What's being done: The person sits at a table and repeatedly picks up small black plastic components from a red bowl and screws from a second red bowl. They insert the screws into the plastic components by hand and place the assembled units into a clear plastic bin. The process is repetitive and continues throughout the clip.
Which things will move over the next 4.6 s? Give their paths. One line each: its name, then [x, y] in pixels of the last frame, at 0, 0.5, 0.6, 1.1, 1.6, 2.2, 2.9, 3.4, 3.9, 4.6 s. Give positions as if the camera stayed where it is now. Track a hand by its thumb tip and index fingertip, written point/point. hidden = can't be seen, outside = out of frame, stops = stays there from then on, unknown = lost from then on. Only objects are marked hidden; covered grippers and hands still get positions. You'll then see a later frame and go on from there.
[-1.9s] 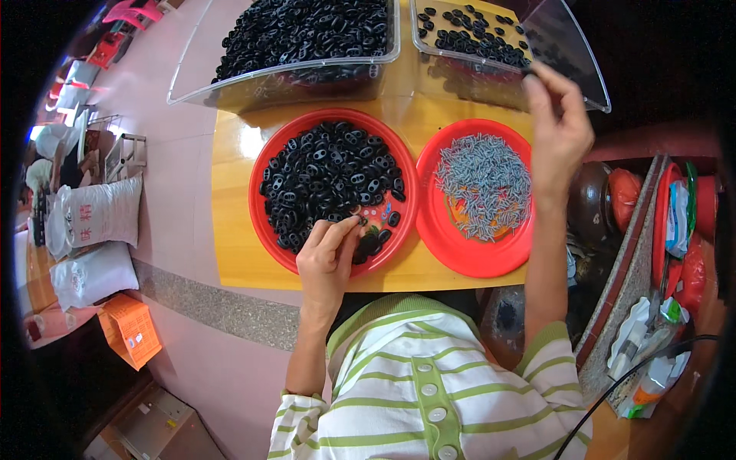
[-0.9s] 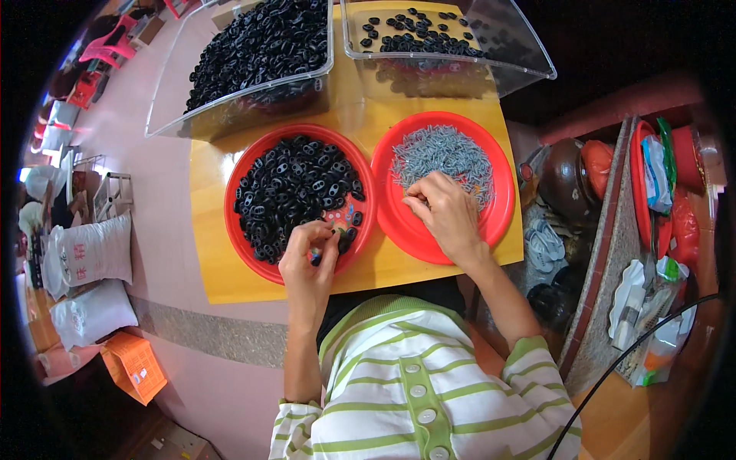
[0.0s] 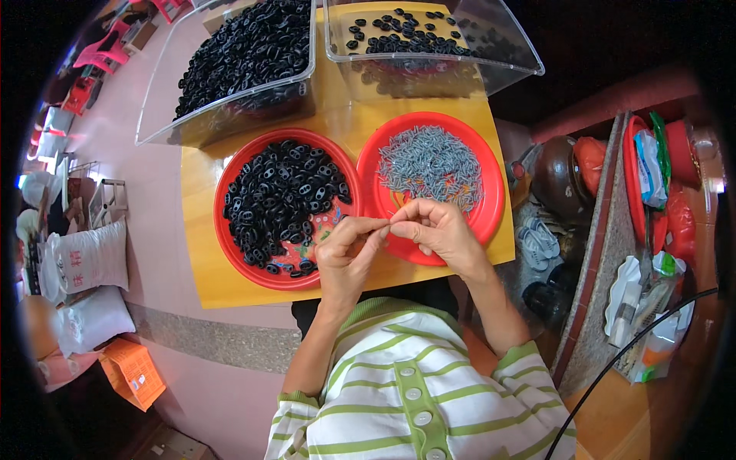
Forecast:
black plastic oval piece: [347, 231] [362, 230] [356, 232] [335, 237] [349, 241] [352, 245] [343, 248] [331, 245] [319, 242] [329, 239]
small silver screw: hidden [376, 232] [372, 235] [355, 237] [354, 241] hidden hidden hidden hidden hidden
left hand: [384, 233]/[385, 223] [363, 234]/[361, 226] [357, 236]/[355, 228] [335, 244]/[339, 233] [345, 249]/[351, 239] [351, 252]/[358, 236] [342, 257]/[347, 241] [324, 249]/[329, 235] [316, 248]/[321, 233] [326, 244]/[334, 231]
right hand: [398, 224]/[395, 224] [390, 232]/[391, 227] [385, 237]/[386, 231] [367, 240]/[368, 232] [366, 244]/[368, 235] [367, 247]/[371, 242] [357, 252]/[359, 246] [358, 229]/[361, 219] [347, 221]/[349, 208] [362, 234]/[358, 221]

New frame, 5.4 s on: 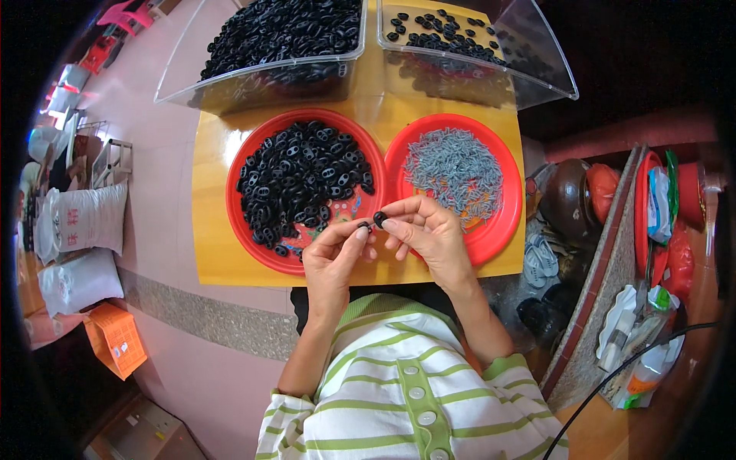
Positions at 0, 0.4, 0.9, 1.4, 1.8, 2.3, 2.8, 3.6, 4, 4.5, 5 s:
black plastic oval piece: [379, 219] [373, 221] [368, 224] [363, 229] [369, 228] [371, 231] [373, 234] [374, 232] [370, 231] [368, 232] [370, 237]
left hand: [361, 232]/[367, 222] [361, 233]/[366, 222] [362, 235]/[368, 223] [346, 230]/[357, 227] [357, 230]/[360, 217] [358, 236]/[363, 221] [364, 246]/[361, 217] [364, 241]/[365, 229] [361, 240]/[361, 241] [354, 236]/[355, 241] [359, 243]/[363, 223]
right hand: [392, 223]/[387, 212] [384, 228]/[379, 214] [379, 233]/[372, 220] [367, 243]/[369, 218] [374, 241]/[377, 228] [375, 243]/[374, 222] [375, 250]/[377, 223] [386, 241]/[381, 226] [383, 236]/[380, 228] [370, 248]/[371, 222] [369, 251]/[375, 229]

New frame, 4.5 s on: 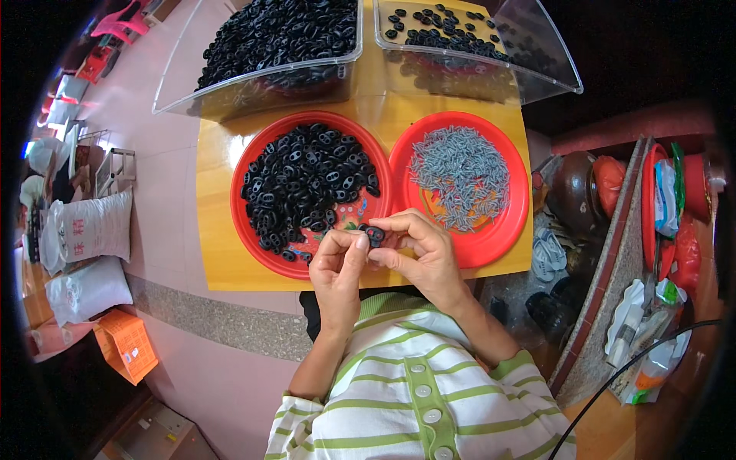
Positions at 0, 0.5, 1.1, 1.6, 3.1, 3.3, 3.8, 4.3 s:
black plastic oval piece: [374, 236] [375, 241] [383, 244] [504, 65] hidden hidden hidden hidden
black plastic oval piece: [375, 236] [377, 241] [383, 244] [504, 65] hidden hidden hidden hidden
black plastic oval piece: hidden hidden hidden hidden [356, 239] [371, 239] stops
left hand: [360, 240]/[361, 245] [366, 247]/[369, 227] [372, 249]/[380, 237] [325, 237]/[322, 230] [350, 244]/[357, 236] [364, 243]/[372, 236] [369, 240]/[377, 231] [370, 240]/[378, 235]
right hand: [377, 252]/[378, 226] [376, 255]/[382, 233] [382, 253]/[387, 247] [507, 77]/[510, 68] [420, 219]/[415, 212] [399, 233]/[394, 226] [394, 233]/[388, 226] [391, 238]/[385, 232]

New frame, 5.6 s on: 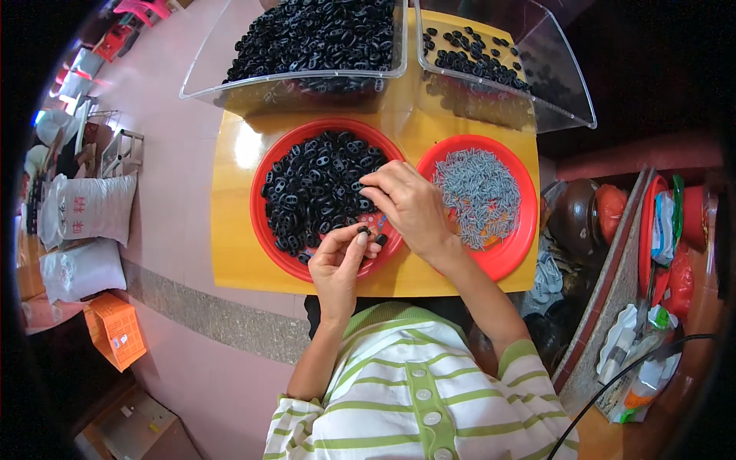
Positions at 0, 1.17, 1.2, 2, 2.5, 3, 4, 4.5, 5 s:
black plastic oval piece: [363, 230] [366, 226] [368, 226] [370, 229] [377, 224] [383, 228] [486, 130] [528, 90] hidden
black plastic oval piece: [358, 186] [385, 220] [385, 221] [378, 225] [381, 221] [384, 227] [486, 130] [528, 90] hidden
left hand: [361, 237]/[364, 227] [364, 231]/[368, 223] [365, 231]/[369, 223] [367, 235]/[370, 224] [372, 231]/[378, 223] [366, 232]/[373, 236] [392, 259]/[397, 253] [321, 237]/[320, 229] [327, 227]/[322, 212]
right hand: [372, 192]/[372, 181] [400, 222]/[396, 212] [400, 222]/[396, 212] [390, 230]/[385, 217] [391, 230]/[387, 217] [383, 248]/[389, 219] [401, 266]/[402, 251] [525, 104]/[531, 91] [495, 166]/[495, 152]

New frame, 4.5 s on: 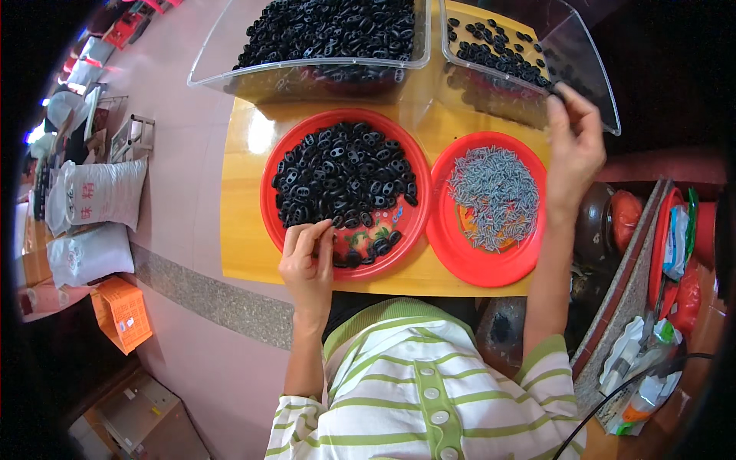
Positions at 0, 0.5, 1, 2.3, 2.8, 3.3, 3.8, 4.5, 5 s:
black plastic oval piece: hidden hidden hidden [382, 234] [390, 235] [396, 243] [395, 249] [387, 266] [375, 260]
small silver screw: hidden hidden hidden [450, 211] [446, 228] [408, 241] [402, 248] hidden hidden
left hand: [331, 232]/[331, 223] [338, 221]/[333, 206] [360, 225]/[360, 212] [372, 234]/[382, 229] [385, 240]/[385, 230] [388, 248]/[395, 239] [390, 252]/[396, 245] [385, 272]/[388, 264] [374, 263]/[375, 261]
right hand: [549, 104]/[555, 91] [515, 166]/[516, 152] [465, 216]/[468, 210] [466, 214]/[463, 212] [455, 231]/[454, 223] [421, 243]/[419, 236] [412, 251]/[411, 247] [403, 271]/[403, 262] [406, 239]/[401, 230]

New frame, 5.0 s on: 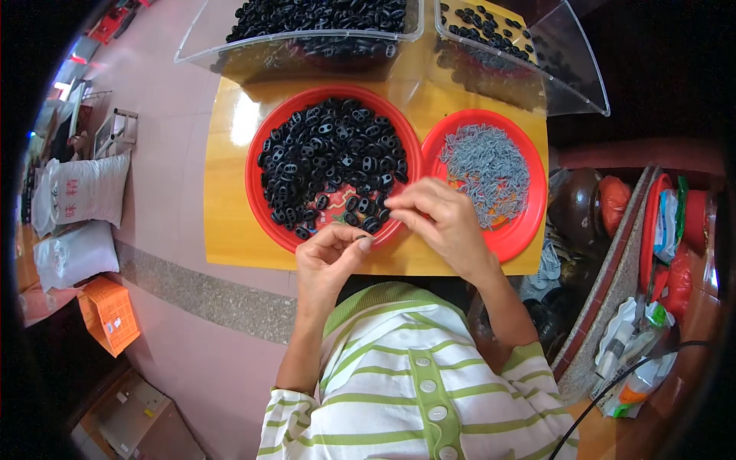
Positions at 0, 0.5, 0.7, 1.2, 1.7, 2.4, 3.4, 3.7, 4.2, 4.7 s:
black plastic oval piece: [367, 237] [363, 230] [365, 221] [387, 217] [378, 215] [381, 207] stops
black plastic oval piece: hidden [381, 201] [392, 195] [393, 206] [400, 196] [394, 203] [400, 201] [395, 204] stops
left hand: [366, 240]/[367, 238] [361, 233]/[363, 229] [360, 226]/[364, 222] [386, 225]/[386, 218] [377, 222]/[377, 215] [379, 213]/[381, 210] stops
right hand: [399, 215]/[394, 205] [393, 200]/[386, 188] [403, 197]/[395, 188] [405, 210]/[399, 196] [412, 199]/[405, 187] [405, 210]/[399, 195] [410, 210]/[406, 197] [409, 210]/[403, 198] [414, 203]/[400, 193] [416, 204]/[398, 195]

